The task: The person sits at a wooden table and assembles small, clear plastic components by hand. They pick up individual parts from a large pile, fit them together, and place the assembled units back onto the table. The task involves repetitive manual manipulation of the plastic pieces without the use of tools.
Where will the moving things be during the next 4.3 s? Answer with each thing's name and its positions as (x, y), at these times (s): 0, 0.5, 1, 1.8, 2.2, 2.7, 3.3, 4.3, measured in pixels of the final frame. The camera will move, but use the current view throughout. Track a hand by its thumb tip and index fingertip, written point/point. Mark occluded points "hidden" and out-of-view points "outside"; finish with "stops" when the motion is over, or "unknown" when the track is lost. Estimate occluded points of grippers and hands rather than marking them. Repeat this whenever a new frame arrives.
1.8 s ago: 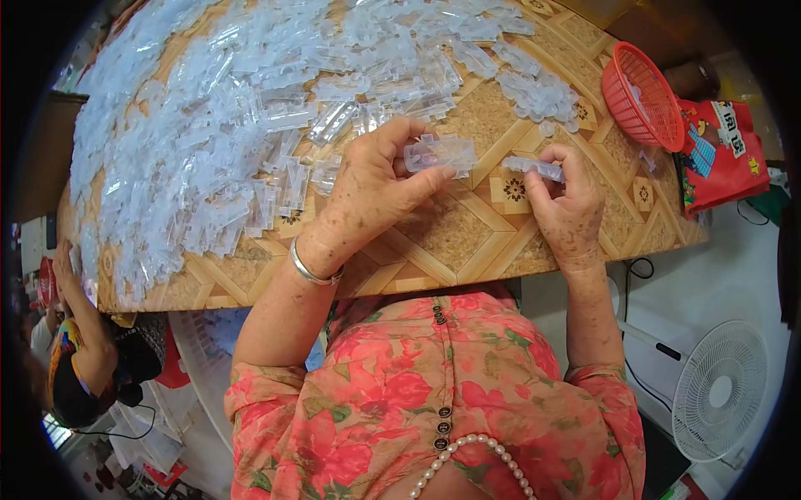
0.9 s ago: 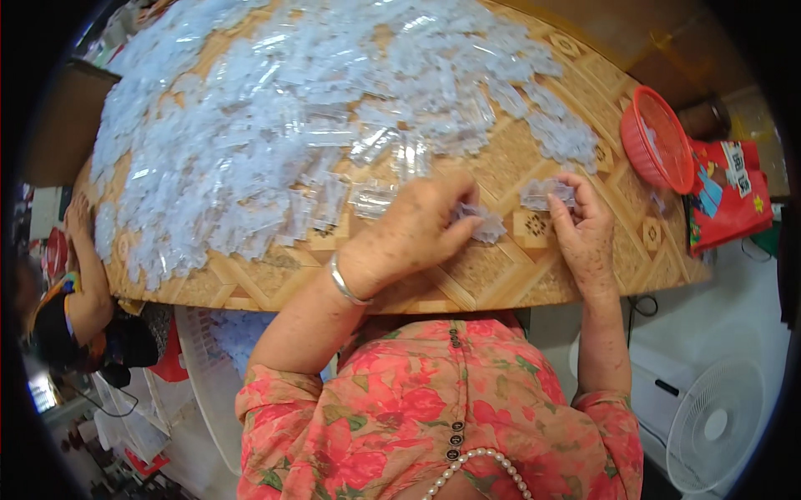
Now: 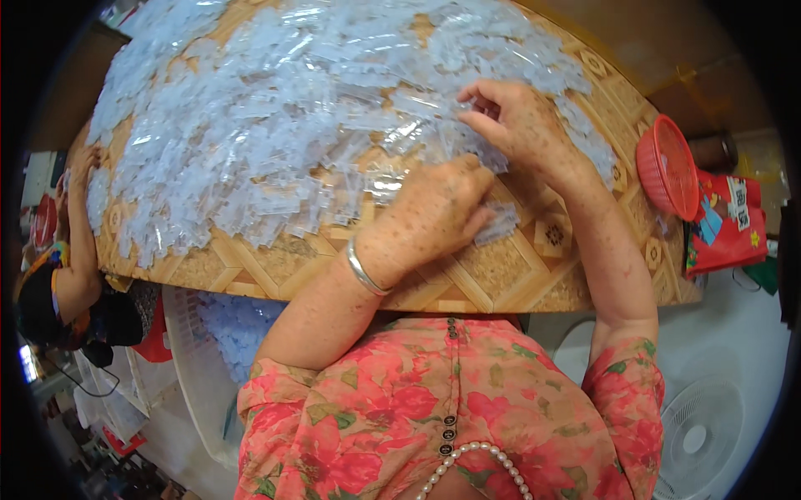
clear plastic shell half: (496, 222) (496, 222) (496, 222) (496, 222) (496, 222) (496, 222) (494, 199) (496, 209)
clear plastic shell half: hidden hidden hidden hidden (466, 114) (535, 129) (549, 208) (537, 225)
right hand: (468, 115)/(466, 97) (380, 92)/(374, 67) (392, 67)/(386, 55) (517, 105)/(497, 94) (489, 127)/(487, 109) (555, 149)/(556, 118) (557, 237)/(564, 207) (534, 232)/(552, 212)

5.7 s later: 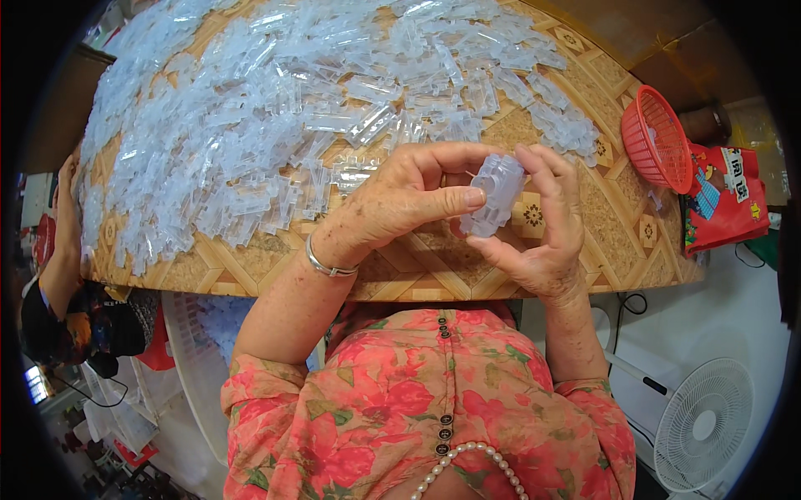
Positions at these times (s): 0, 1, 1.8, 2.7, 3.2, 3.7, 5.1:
left hand: (487, 197)/(507, 160) (485, 196)/(498, 155) (486, 198)/(506, 156) (484, 181)/(511, 161) (498, 194)/(514, 161) (486, 221)/(497, 180) (480, 223)/(490, 189)
right hand: (479, 231)/(517, 146) (471, 228)/(508, 153) (471, 225)/(510, 158) (464, 229)/(510, 156) (465, 220)/(522, 152) (513, 217)/(519, 180) (509, 221)/(519, 199)

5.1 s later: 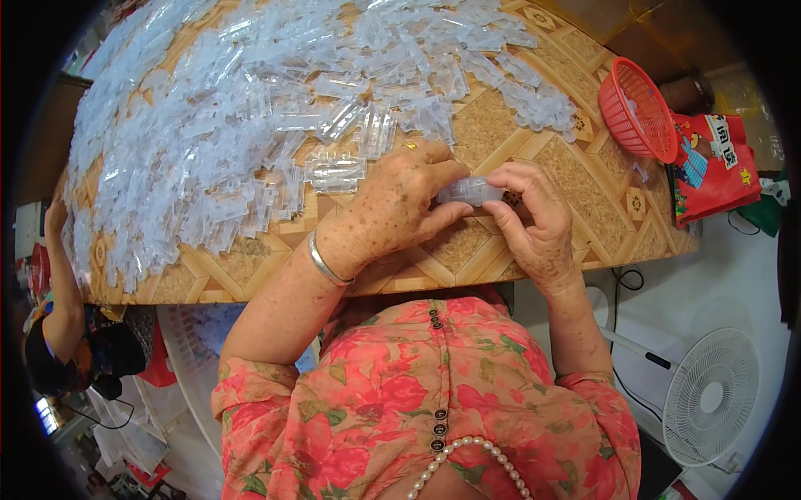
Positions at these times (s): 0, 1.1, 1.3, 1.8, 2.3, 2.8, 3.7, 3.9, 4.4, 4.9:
clear plastic shell half: (471, 191) (473, 189) (470, 190) (480, 197) (478, 201) (476, 201) (219, 340) hidden hidden hidden
clear plastic shell half: (473, 190) (476, 187) (472, 188) (482, 197) (481, 201) (479, 200) (222, 340) hidden hidden hidden
clear plastic shell half: hidden hidden hidden hidden hidden (287, 188) (287, 188) (287, 188) (284, 185) (436, 198)
left hand: (459, 208)/(465, 173) (468, 199)/(464, 162) (463, 193)/(459, 173) (487, 194)/(476, 185) (479, 199)/(475, 189) (467, 206)/(472, 176) (220, 338)/(195, 318) (265, 268)/(235, 236) (274, 214)/(269, 203) (403, 215)/(409, 198)
right hand: (488, 203)/(495, 180) (509, 185)/(497, 176) (493, 178)/(481, 178) (487, 183)/(478, 188) (480, 188)/(476, 194) (487, 220)/(488, 183) (472, 222)/(468, 195) (474, 222)/(470, 199) (471, 230)/(466, 206) (495, 209)/(490, 193)

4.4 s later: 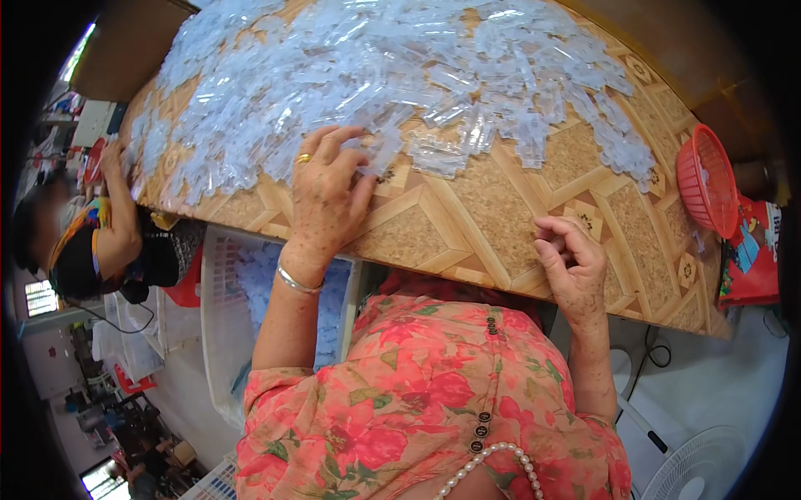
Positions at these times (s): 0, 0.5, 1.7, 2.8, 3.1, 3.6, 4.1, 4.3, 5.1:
clear plastic shell half: (382, 150) (516, 202) (538, 206) stops
clear plastic shell half: (531, 142) (531, 142) (534, 135) (585, 223) (589, 224) (595, 176) (563, 116) (498, 95) hidden
left hand: (363, 174)/(362, 162) (482, 210)/(493, 195) (496, 162)/(501, 146) (511, 234)/(525, 191) (512, 232)/(523, 190) (518, 234)/(526, 192) (522, 239)/(533, 191) (523, 240)/(533, 195) (524, 230)/(532, 182)
right hand: (537, 244)/(539, 221) (563, 232)/(563, 216) (537, 156)/(551, 120) (577, 251)/(597, 190) (573, 250)/(598, 190) (604, 193)/(600, 173) (581, 118)/(571, 102) (526, 91)/(509, 72) (513, 79)/(512, 60)

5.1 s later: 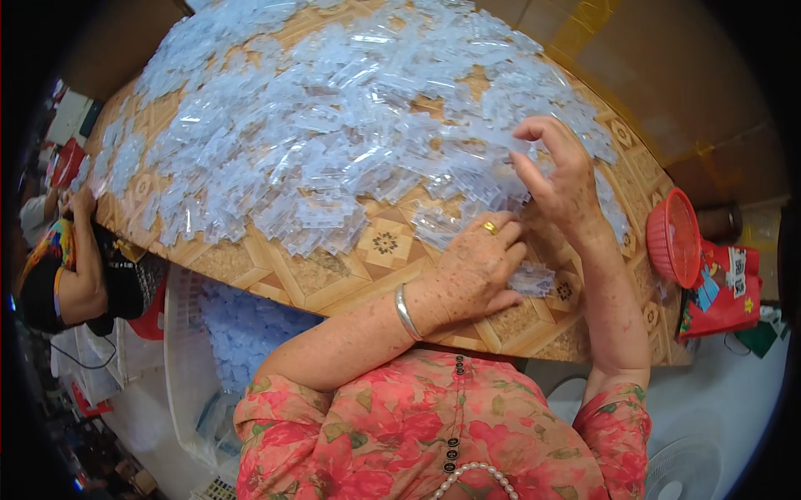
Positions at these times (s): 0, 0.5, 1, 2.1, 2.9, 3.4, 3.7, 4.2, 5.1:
clear plastic shell half: (503, 140) (588, 281) (575, 291) (572, 283) (561, 234) (537, 241) stops
clear plastic shell half: hidden hidden hidden hidden hidden hidden hidden (473, 97) (566, 197)
right hand: (520, 156)/(522, 138) (594, 296)/(602, 286) (580, 308)/(588, 294) (559, 299)/(584, 279) (568, 245)/(572, 215) (550, 245)/(543, 219) (480, 131)/(486, 105) (464, 110)/(473, 88) (588, 210)/(567, 178)

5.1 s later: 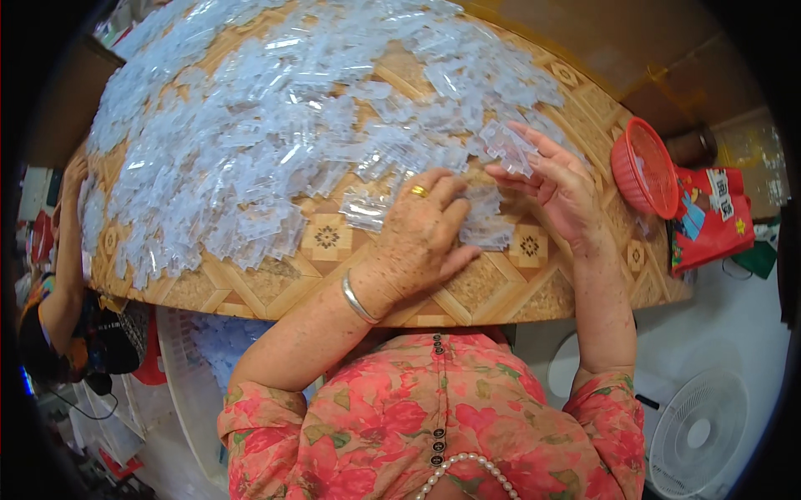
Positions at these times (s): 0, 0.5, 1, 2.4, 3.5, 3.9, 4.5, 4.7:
clear plastic shell half: (487, 232) (487, 232) (487, 232) (487, 232) (485, 219) (482, 206) stops
clear plastic shell half: (507, 147) (539, 218) (550, 259) (530, 236) (540, 233) (555, 252) (531, 270) (527, 270)
left hand: (469, 248)/(469, 206) (467, 253)/(470, 212) (461, 252)/(466, 216) (464, 251)/(472, 209) (473, 242)/(472, 199) (546, 293)/(550, 250) (533, 262)/(538, 239) (525, 260)/(534, 241)
right hand: (532, 155)/(506, 128) (558, 225)/(547, 203) (562, 245)/(544, 230) (537, 255)/(548, 218) (524, 270)/(546, 205) (522, 284)/(560, 213) (501, 314)/(544, 232) (499, 315)/(539, 232)

